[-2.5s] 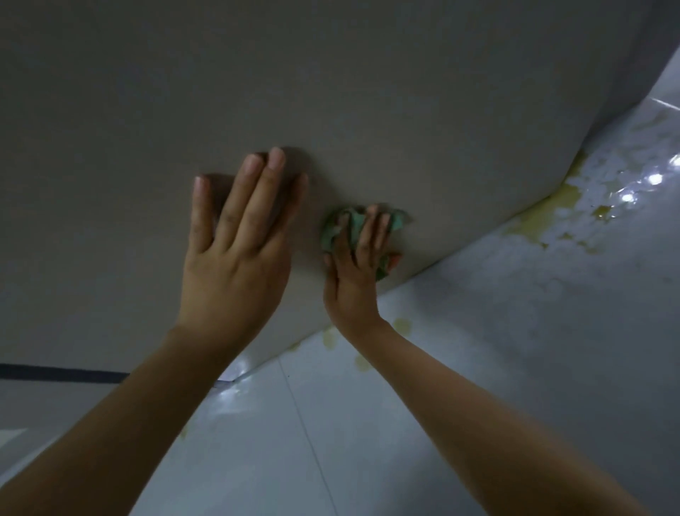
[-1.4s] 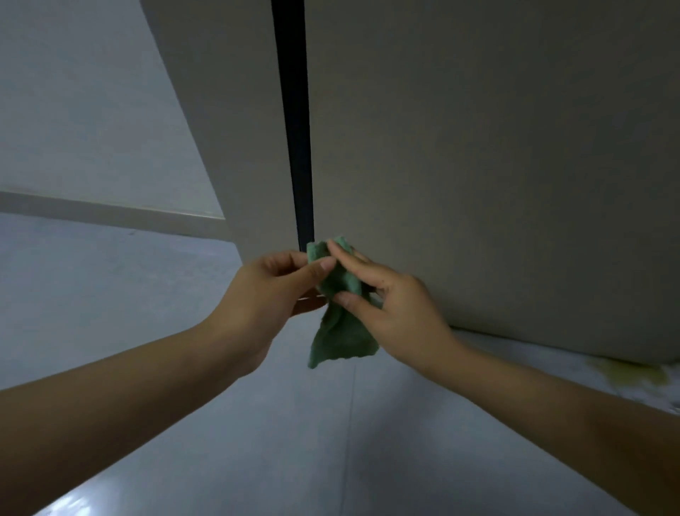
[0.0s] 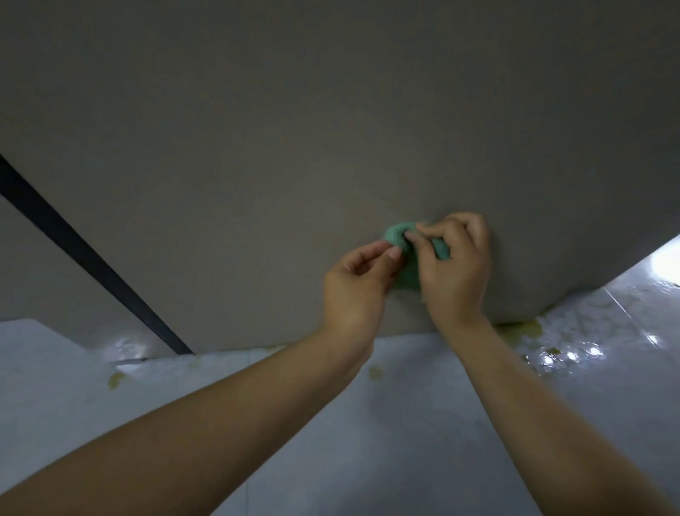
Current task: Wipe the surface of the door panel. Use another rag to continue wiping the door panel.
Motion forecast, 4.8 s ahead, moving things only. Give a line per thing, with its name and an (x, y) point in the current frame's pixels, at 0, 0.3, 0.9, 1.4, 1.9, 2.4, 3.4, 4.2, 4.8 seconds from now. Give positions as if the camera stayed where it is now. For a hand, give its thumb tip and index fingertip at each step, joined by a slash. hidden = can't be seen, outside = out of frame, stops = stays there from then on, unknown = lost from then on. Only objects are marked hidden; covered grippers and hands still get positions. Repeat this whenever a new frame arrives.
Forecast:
green and pink two-sided rag: (409, 253) (410, 267) (317, 350) (195, 386) (74, 376) hidden hidden hidden hidden
left hand: (394, 252)/(392, 245) (394, 245)/(397, 241) (308, 316)/(309, 313) (157, 348)/(175, 343) (16, 351)/(45, 300) unknown
right hand: (420, 232)/(427, 235) (418, 231)/(424, 240) (322, 314)/(327, 314) (204, 368)/(239, 355) (69, 327)/(96, 301) unknown

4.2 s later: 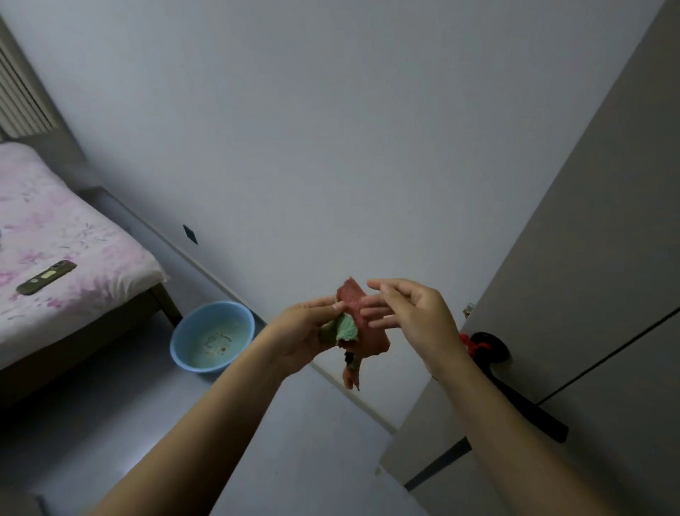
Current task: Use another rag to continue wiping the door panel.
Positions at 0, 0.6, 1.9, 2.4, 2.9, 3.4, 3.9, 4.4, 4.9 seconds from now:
green and pink two-sided rag: (356, 325) (352, 264) (372, 404) outside outside hidden hidden hidden hidden
light wood door with black handle: (590, 309) (590, 309) outside hidden hidden hidden hidden hidden hidden
left hand: (345, 308)/(359, 306) (351, 258)/(349, 265) (385, 371)/(397, 379) outside unknown
right hand: (382, 283)/(368, 280) (370, 239)/(370, 234) (365, 476)/(398, 476) unknown

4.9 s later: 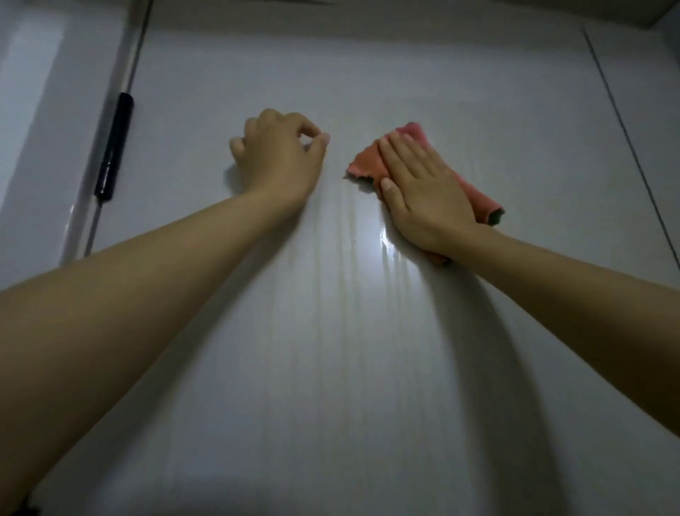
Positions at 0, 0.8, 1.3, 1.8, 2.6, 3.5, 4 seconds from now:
green and pink two-sided rag: (423, 186) (377, 152) (327, 110) (285, 118) (225, 137) (292, 156) (300, 169)
light wood door with black handle: (367, 298) (358, 256) stops
left hand: (322, 124)/(316, 128) (227, 144)/(223, 116) (193, 168)/(204, 134) (134, 193)/(136, 148) (99, 205)/(96, 149) (122, 226)/(109, 169) (187, 174)/(185, 132)
right hand: (383, 176)/(386, 135) (338, 136)/(342, 102) (285, 93)/(289, 63) (234, 106)/(235, 72) (165, 130)/(162, 92) (240, 139)/(259, 107) (250, 153)/(257, 115)

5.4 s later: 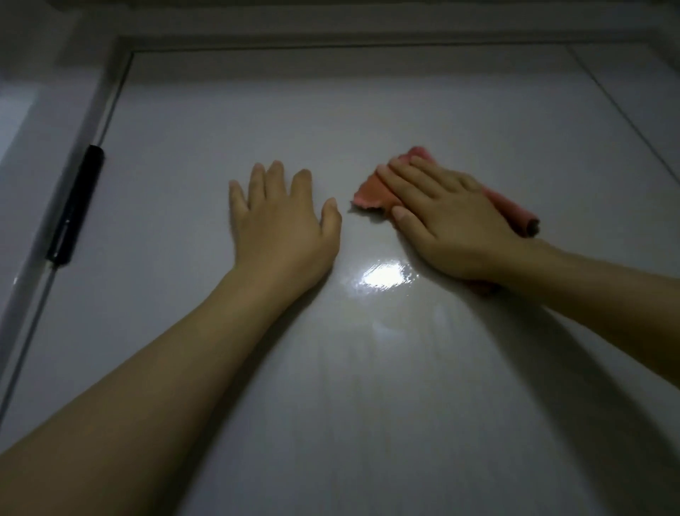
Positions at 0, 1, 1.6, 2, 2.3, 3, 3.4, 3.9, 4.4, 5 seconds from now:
green and pink two-sided rag: (441, 211) (547, 157) (605, 156) (653, 165) outside outside outside outside outside outside
left hand: (326, 197)/(301, 162) (390, 183)/(352, 148) (521, 178)/(489, 141) (546, 192)/(506, 147) (561, 192)/(502, 146) (550, 194)/(503, 151) (612, 223)/(549, 186) (606, 237)/(543, 194) (610, 236)/(542, 192) (602, 231)/(549, 189)
right hand: (395, 202)/(384, 154) (508, 147)/(493, 111) (562, 137)/(559, 105) (617, 141)/(605, 112) (664, 166)/(633, 136) outside outside outside outside (670, 276)/(649, 222)

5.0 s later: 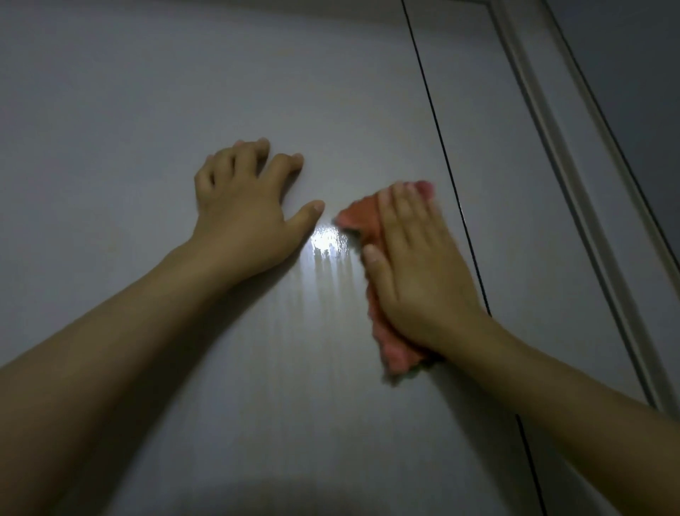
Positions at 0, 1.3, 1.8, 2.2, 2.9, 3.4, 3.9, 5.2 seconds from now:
green and pink two-sided rag: (402, 271) (303, 309) (244, 320) (219, 353) (151, 277) outside outside outside
left hand: (324, 195)/(299, 148) (166, 193)/(181, 154) (142, 200)/(168, 158) (146, 207)/(171, 157) outside outside outside outside
right hand: (371, 243)/(385, 189) (258, 283)/(258, 223) (208, 304)/(197, 243) (187, 338)/(175, 274) (96, 241)/(132, 181) outside outside outside

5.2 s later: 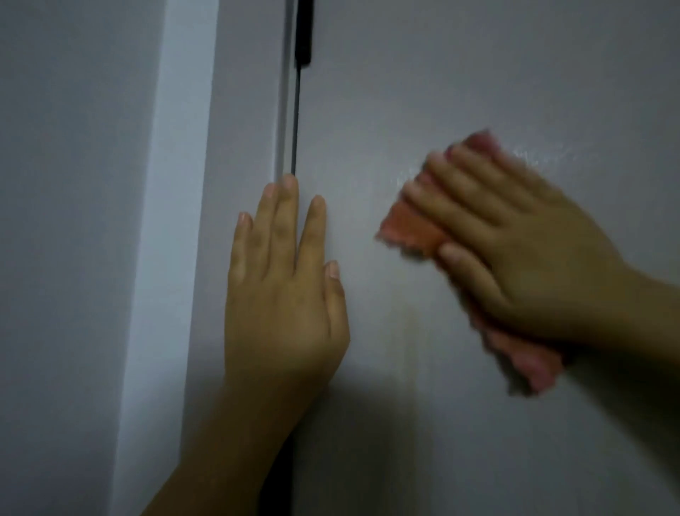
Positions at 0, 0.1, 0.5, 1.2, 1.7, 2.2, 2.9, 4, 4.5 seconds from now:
green and pink two-sided rag: (478, 255) (478, 203) (458, 285) (470, 400) (584, 312) outside outside outside outside
left hand: (328, 255)/(309, 191) (325, 256)/(311, 192) (310, 299)/(303, 237) (323, 334)/(298, 267) (375, 333)/(357, 264) (501, 319)/(437, 249) outside/(644, 271) outside outside
right hand: (439, 237)/(421, 173) (437, 180)/(440, 108) (413, 275)/(406, 205) (414, 390)/(380, 321) (541, 292)/(532, 220) outside outside outside outside

